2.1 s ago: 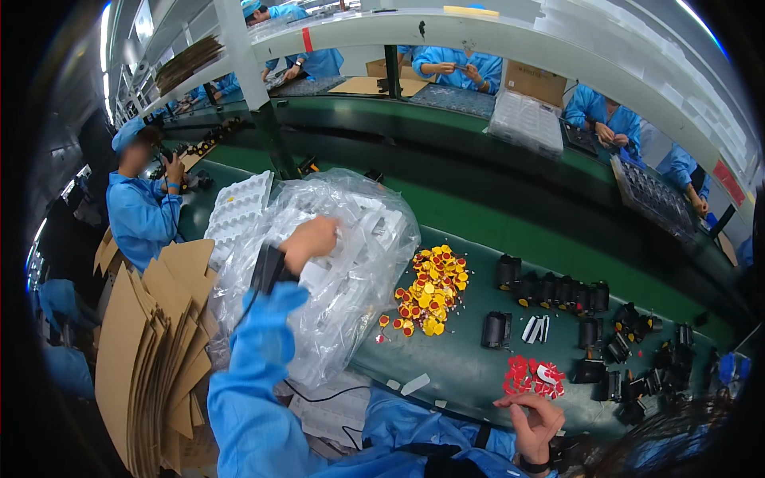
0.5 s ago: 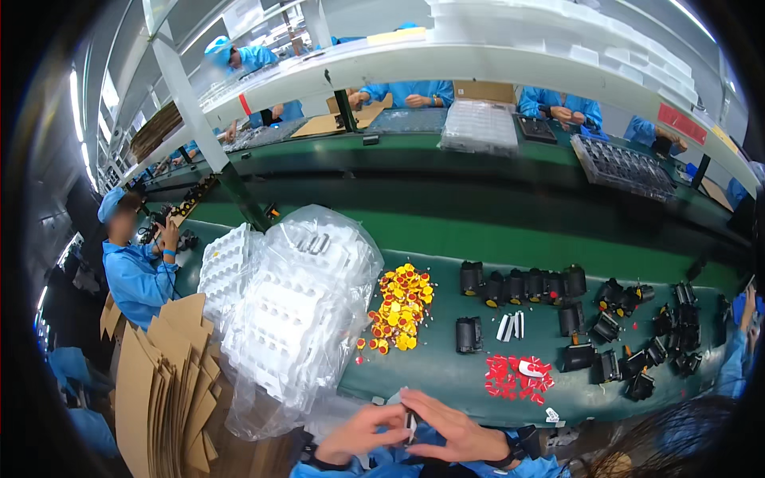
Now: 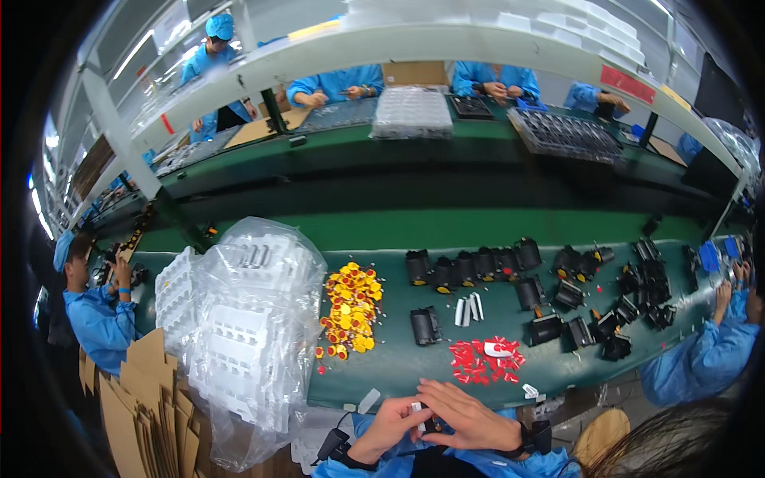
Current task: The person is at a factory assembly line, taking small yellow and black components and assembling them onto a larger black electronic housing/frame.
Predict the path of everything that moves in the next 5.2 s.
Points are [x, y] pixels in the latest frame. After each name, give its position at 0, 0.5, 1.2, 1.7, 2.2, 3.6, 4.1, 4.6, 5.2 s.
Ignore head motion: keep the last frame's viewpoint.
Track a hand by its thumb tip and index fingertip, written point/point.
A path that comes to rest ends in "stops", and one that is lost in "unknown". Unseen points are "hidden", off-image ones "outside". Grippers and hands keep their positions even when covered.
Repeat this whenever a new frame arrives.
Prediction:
black plastic housing: [426, 326] [426, 326] [426, 326] [426, 326] [426, 326] [442, 380] [448, 388] [456, 386] [448, 392]
narrow black and metal roller mechanism: [428, 423] [428, 425] [528, 382] [539, 383] [462, 398] [462, 380] [464, 387] [467, 382] [465, 390]
white paper strip: [417, 409] [415, 411] [478, 366] [516, 332] stops
left hand: [428, 411]/[436, 409] [428, 412]/[425, 421] [498, 320]/[488, 319] [476, 368]/[471, 358] [427, 377]/[412, 350] [444, 404]/[442, 355] [439, 412]/[439, 368] [445, 410]/[452, 374] [452, 391]/[449, 373]
right hand: [425, 436]/[421, 394] [433, 435]/[429, 397] [509, 400]/[537, 353] [532, 419]/[526, 358] [456, 420]/[463, 374] [462, 414]/[460, 348] [477, 394]/[471, 361] [462, 385]/[476, 384] [466, 397]/[471, 396]

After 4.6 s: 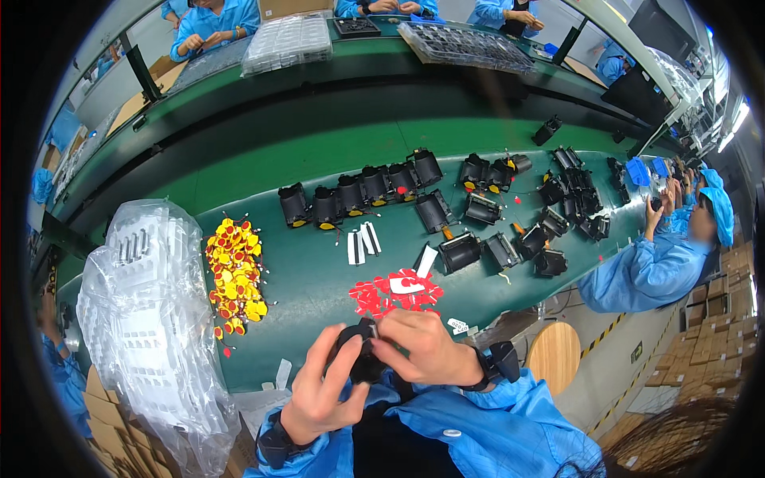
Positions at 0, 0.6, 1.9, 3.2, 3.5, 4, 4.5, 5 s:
black plastic housing: [360, 349] [353, 357] [346, 360] [340, 377] [336, 360] [377, 134] [337, 133] [337, 133]
narrow black and metal roller mechanism: [375, 338] [377, 347] [359, 346] [356, 366] [351, 349] hidden hidden hidden
left hand: [361, 375]/[351, 335] [361, 351]/[350, 332] [338, 348]/[338, 331] [347, 373]/[336, 350] [340, 350]/[322, 316] [282, 437]/[277, 423] [150, 327]/[148, 330] [249, 351]/[236, 337]
right hand: [370, 342]/[387, 338] [379, 356]/[386, 354] [358, 357]/[370, 358] [360, 369]/[366, 370] [353, 363]/[366, 358] [379, 132]/[391, 129] [367, 300]/[359, 290] [401, 381]/[400, 382]

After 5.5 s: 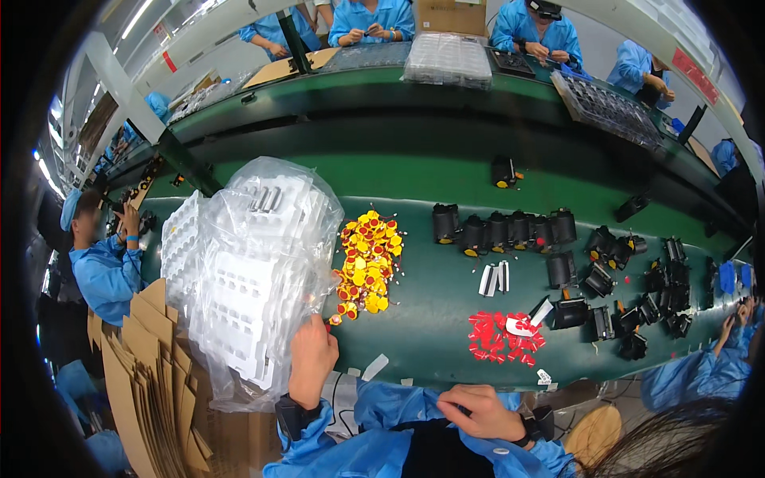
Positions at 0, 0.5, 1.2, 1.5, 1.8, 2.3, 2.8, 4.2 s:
small yellow disc: hidden [390, 356] [457, 387] [463, 390] [483, 395] [537, 376] [533, 357] [491, 376]
black plastic housing: [624, 213] [624, 213] [624, 213] [624, 213] [624, 213] [624, 213] [624, 213] [516, 348]
left hand: [328, 334]/[320, 327] [389, 365]/[391, 361] [453, 397]/[455, 394] [460, 400]/[461, 396] [463, 397]/[461, 394] [473, 342]/[453, 337] [601, 192]/[584, 185] [494, 384]/[498, 371]
right hand: [442, 406]/[442, 401] [416, 377]/[416, 355] [475, 388]/[464, 402] [483, 391]/[472, 405] [500, 390]/[494, 409] [549, 378]/[537, 393] [538, 364]/[536, 367] [502, 377]/[520, 325]

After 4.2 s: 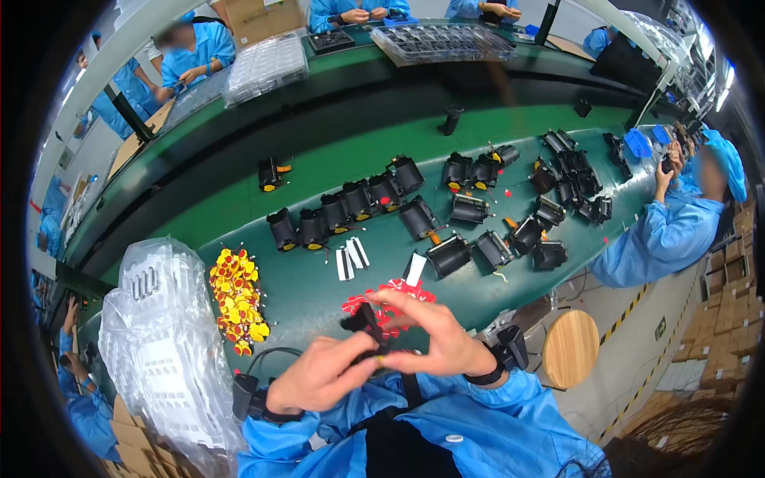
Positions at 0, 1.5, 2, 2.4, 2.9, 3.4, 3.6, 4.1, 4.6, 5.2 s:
small yellow disc: [378, 360] [299, 285] [299, 285] [299, 285] [299, 285] [299, 285] [299, 285] hidden hidden hidden
black plastic housing: [365, 330] [290, 268] stops
small yellow disc: hidden hidden [252, 372] [355, 397] [378, 359] [462, 319] [479, 316] [458, 317] [454, 314] [451, 312]
black plastic housing: [452, 119] [452, 119] [452, 119] [452, 119] [452, 119] [452, 119] [452, 119] [452, 119] [452, 119] [366, 145]
left hand: [376, 368]/[375, 354] [252, 351]/[244, 355] [254, 374]/[251, 376] [355, 405]/[352, 401] [378, 371]/[382, 373] [373, 359]/[367, 364] [393, 339]/[383, 336] [362, 230]/[343, 245] [386, 279]/[380, 281] [378, 132]/[364, 140]
right hand: [385, 358]/[376, 299] [394, 377]/[384, 366] [386, 376]/[376, 368] [365, 401]/[364, 399] [390, 354]/[386, 370] [474, 323]/[459, 331] [494, 320]/[478, 324] [466, 323]/[459, 323] [463, 318]/[458, 318] [459, 318]/[453, 317]

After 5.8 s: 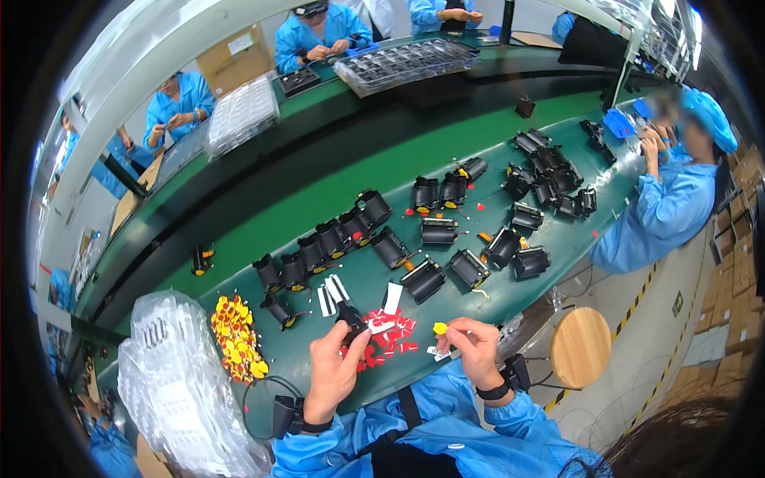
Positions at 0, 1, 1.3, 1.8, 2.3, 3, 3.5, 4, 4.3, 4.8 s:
small yellow disc: [440, 327] [357, 385] [356, 394] hidden hidden hidden hidden hidden hidden hidden
black plastic housing: [351, 323] [342, 369] [342, 375] [348, 386] [311, 371] [304, 371] stops
narrow black and metal roller mechanism: hidden hidden hidden hidden hidden hidden [278, 436] [335, 409] [340, 406] [357, 407]
left hand: [369, 334]/[365, 339] [365, 394]/[351, 383] [360, 400]/[353, 393] [366, 415]/[365, 404] [251, 459]/[243, 454] [170, 318]/[164, 319] [290, 446]/[277, 439] [334, 419]/[334, 406] [337, 410]/[347, 399] [368, 409]/[356, 400]
right hand: [448, 334]/[442, 335] [368, 383]/[370, 379] [365, 385]/[355, 351] [379, 416]/[345, 354] [336, 381]/[300, 349] [363, 414]/[345, 398] [331, 430]/[302, 414] [354, 430]/[323, 389] [352, 431]/[318, 379] [368, 420]/[341, 384]

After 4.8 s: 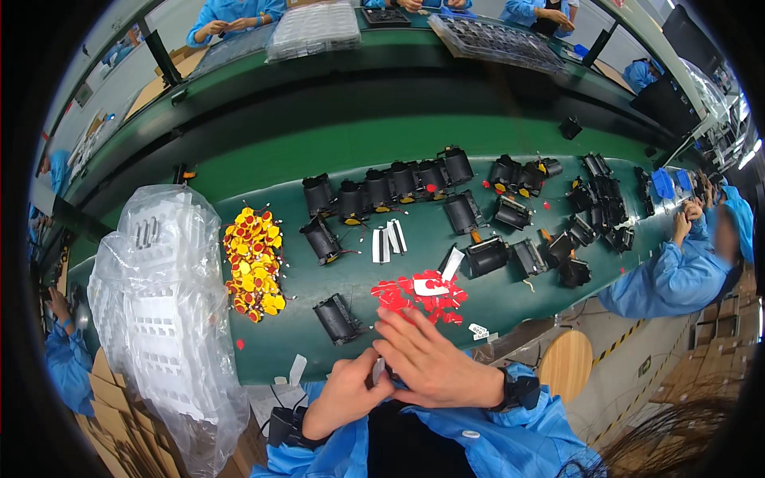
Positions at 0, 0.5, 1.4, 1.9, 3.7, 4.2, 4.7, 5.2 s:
black plastic housing: [337, 319] [337, 319] [337, 319] [337, 319] [359, 358] [356, 353] [352, 356] [362, 370]
narrow black and metal roller mechanism: [384, 372] [421, 358] [454, 346] [397, 410] [379, 353] [376, 341] [374, 339] [383, 357]
left hand: [392, 376]/[380, 364] [421, 362]/[412, 351] [428, 329]/[417, 303] [389, 412]/[397, 396] [357, 379]/[343, 333] [368, 374]/[347, 326] [369, 363]/[342, 320] [378, 381]/[360, 337]
right hand: [393, 388]/[381, 344] [421, 378]/[423, 332] [439, 361]/[470, 316] [412, 431]/[375, 395] [386, 376]/[365, 323] [388, 372]/[361, 312] [383, 375]/[359, 311] [392, 384]/[369, 331]

